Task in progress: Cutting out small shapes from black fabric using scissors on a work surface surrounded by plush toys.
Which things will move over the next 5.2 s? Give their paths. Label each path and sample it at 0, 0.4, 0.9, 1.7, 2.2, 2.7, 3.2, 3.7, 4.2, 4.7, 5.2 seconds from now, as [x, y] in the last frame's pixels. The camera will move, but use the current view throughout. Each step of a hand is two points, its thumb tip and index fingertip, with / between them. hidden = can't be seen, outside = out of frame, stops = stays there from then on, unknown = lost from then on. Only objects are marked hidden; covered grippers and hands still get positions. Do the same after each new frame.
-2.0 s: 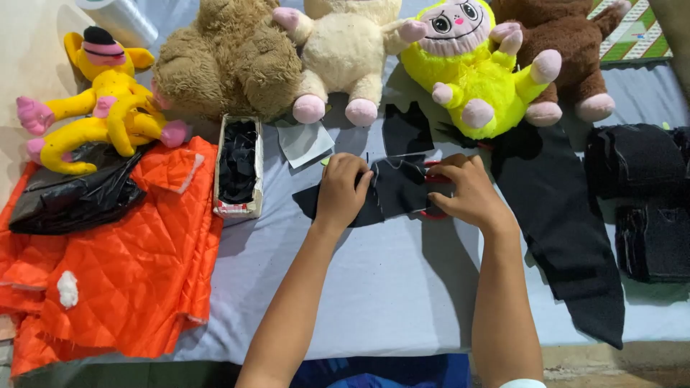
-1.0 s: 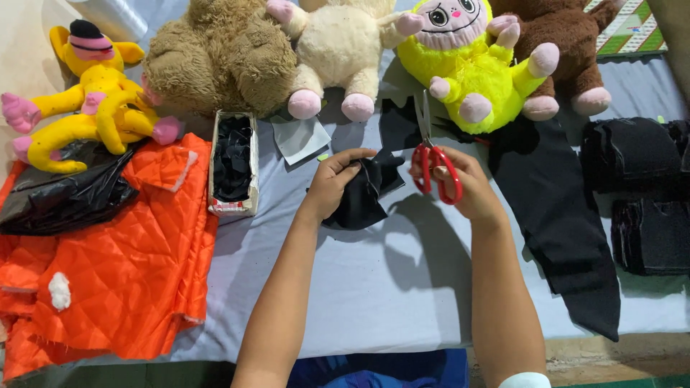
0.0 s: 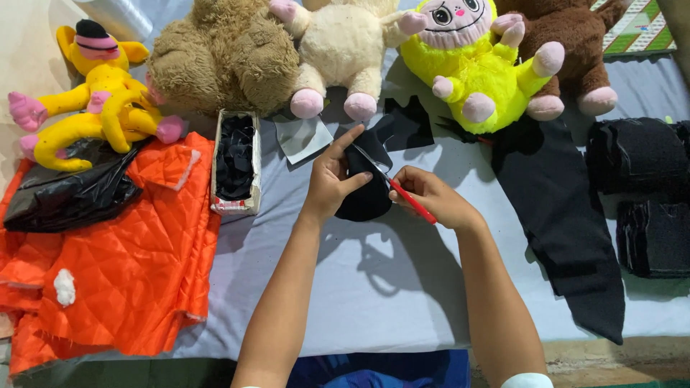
red-handled scissors: [397, 188] [395, 186] [395, 186] [398, 187] [398, 188] [428, 157] [438, 144] [415, 196] [404, 199] stops
left hand: [372, 174]/[358, 125] [369, 172]/[353, 124] [371, 174]/[355, 124] [370, 181]/[359, 128] [370, 182]/[360, 130] [362, 182]/[353, 128] [375, 175]/[382, 158] [355, 164]/[354, 140] [359, 178]/[361, 146] [367, 187]/[369, 152] [367, 191]/[370, 154]
right hand: [388, 198]/[393, 197] [387, 195]/[391, 194] [387, 195]/[391, 195] [391, 199]/[397, 199] [393, 202]/[398, 203] [415, 165]/[421, 160] [412, 150]/[431, 144] [406, 205]/[406, 205] [393, 207]/[401, 209] [389, 209]/[398, 211] [394, 213]/[401, 214]

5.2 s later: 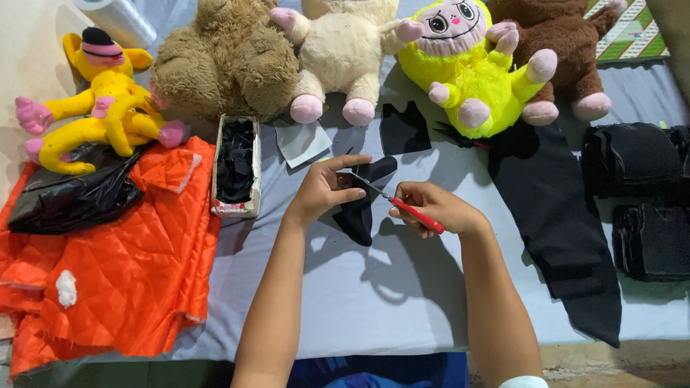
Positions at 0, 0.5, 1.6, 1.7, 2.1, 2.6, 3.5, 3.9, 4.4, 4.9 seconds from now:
red-handled scissors: [400, 204] [403, 207] [410, 167] [417, 163] [426, 161] [430, 158] [423, 170] [409, 169] [408, 169] [422, 164]
small chalk-marked black fabric piece: [363, 181] [360, 178] [391, 191] [386, 187] [389, 195] [380, 170] [375, 183] [376, 194] [379, 197] [381, 181]
left hand: [365, 194]/[369, 158] [360, 185]/[357, 148] [382, 194]/[381, 176] [377, 189]/[373, 164] [375, 189]/[378, 188] [358, 171]/[363, 167] [339, 159]/[363, 163] [387, 198]/[378, 151] [376, 186]/[386, 171] [376, 171]/[392, 163]
right hand: [391, 216]/[399, 216] [397, 220]/[403, 220] [391, 187]/[404, 167] [388, 180]/[406, 158] [405, 180]/[418, 162] [417, 153]/[425, 152] [398, 190]/[411, 171] [392, 188]/[401, 174] [392, 192]/[401, 177] [403, 176]/[413, 165]

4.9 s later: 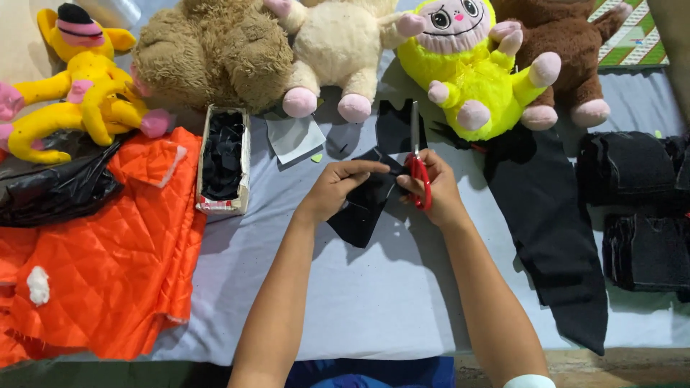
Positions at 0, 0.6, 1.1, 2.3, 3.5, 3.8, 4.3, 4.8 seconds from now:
red-handled scissors: [417, 165] [423, 184] [422, 181] [394, 192] [385, 200] stops
small chalk-marked black fabric piece: [374, 181] [380, 203] [383, 204] [353, 174] [340, 163] stops
left hand: [370, 172]/[386, 164] [372, 209]/[389, 175] [381, 225]/[370, 221] [360, 163]/[352, 143] [356, 170]/[344, 133] stops
right hand: [398, 177]/[408, 166] [407, 207]/[416, 189] [400, 202]/[410, 184] [382, 195]/[385, 189] [375, 207]/[378, 208] stops

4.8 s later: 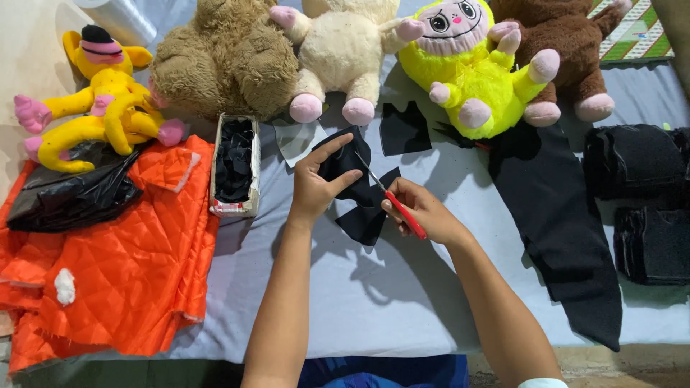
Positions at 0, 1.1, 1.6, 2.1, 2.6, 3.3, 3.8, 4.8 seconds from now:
red-handled scissors: [390, 197] [390, 197] [388, 197] [388, 196] [392, 197] [397, 192] [396, 192] [403, 157]
small chalk-marked black fabric piece: [346, 164] [346, 162] [346, 161] [344, 161] [357, 172] [366, 175] [365, 175] [370, 190]
left hand: [363, 172]/[350, 134] [362, 168]/[345, 131] [362, 167]/[344, 130] [361, 168]/[343, 130] [371, 176]/[354, 131] [384, 182]/[365, 133] [382, 182]/[363, 134] [385, 184]/[384, 155]
right hand: [380, 204]/[385, 207] [379, 206]/[387, 206] [378, 205]/[385, 206] [377, 204]/[383, 205] [383, 198]/[384, 205] [385, 195]/[386, 197] [384, 195]/[386, 198] [382, 167]/[402, 157]

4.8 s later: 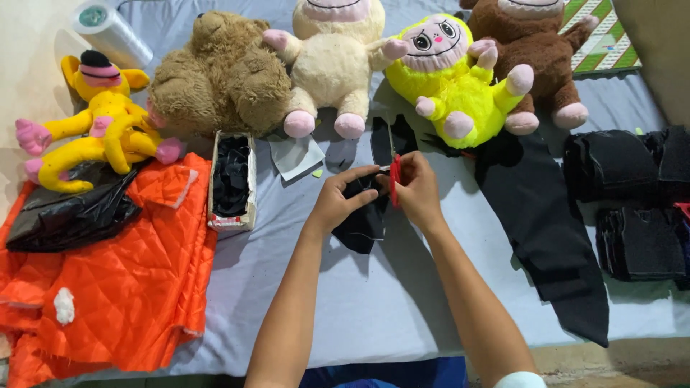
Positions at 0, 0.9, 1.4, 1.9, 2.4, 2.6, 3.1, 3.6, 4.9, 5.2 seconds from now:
red-handled scissors: [395, 167] [413, 170] [410, 169] [411, 168] [413, 184] [415, 207] [401, 205] [399, 206] [415, 205] [407, 173]
small chalk-marked black fabric piece: [364, 199] [366, 196] [364, 199] [369, 195] [349, 183] [342, 181] [347, 186] [348, 187] [334, 181] [364, 195]
left hand: [379, 193]/[377, 165] [362, 183]/[361, 160] [350, 167]/[357, 148] [364, 176]/[370, 163] [360, 177]/[350, 154] [351, 178]/[343, 152] [357, 189]/[354, 158] [359, 194]/[357, 163] [345, 183]/[337, 151] [375, 203]/[374, 167]
right hand: [376, 177]/[394, 167] [391, 179]/[405, 167] [391, 182]/[403, 171] [393, 174]/[404, 168] [408, 184]/[404, 194] [405, 205]/[403, 215] [394, 206]/[395, 219] [387, 207]/[393, 217] [399, 210]/[406, 213] [385, 183]/[401, 174]

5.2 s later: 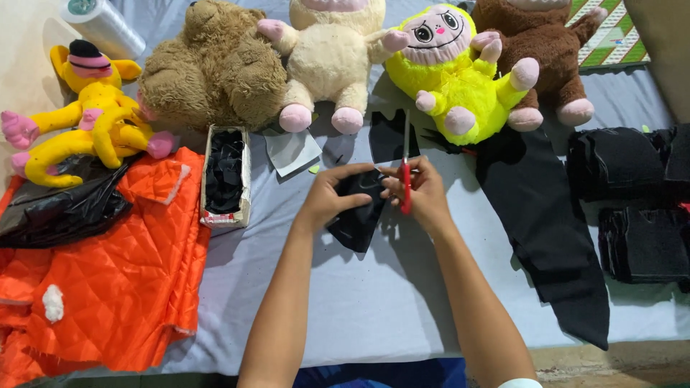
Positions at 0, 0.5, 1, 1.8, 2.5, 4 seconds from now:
red-handled scissors: [405, 170] [412, 168] [421, 169] [402, 181] [402, 171] [408, 171]
small chalk-marked black fabric piece: [361, 193] [367, 189] [371, 176] [368, 168] [358, 173] [359, 171]
left hand: [372, 201]/[372, 164] [365, 189]/[360, 146] [349, 165]/[337, 145] [350, 163]/[352, 145] [353, 170]/[341, 137] [350, 170]/[363, 158]
right hand: [383, 181]/[400, 171] [387, 177]/[402, 168] [393, 169]/[411, 164] [381, 180]/[399, 175] [384, 174]/[397, 171] [386, 173]/[401, 170]

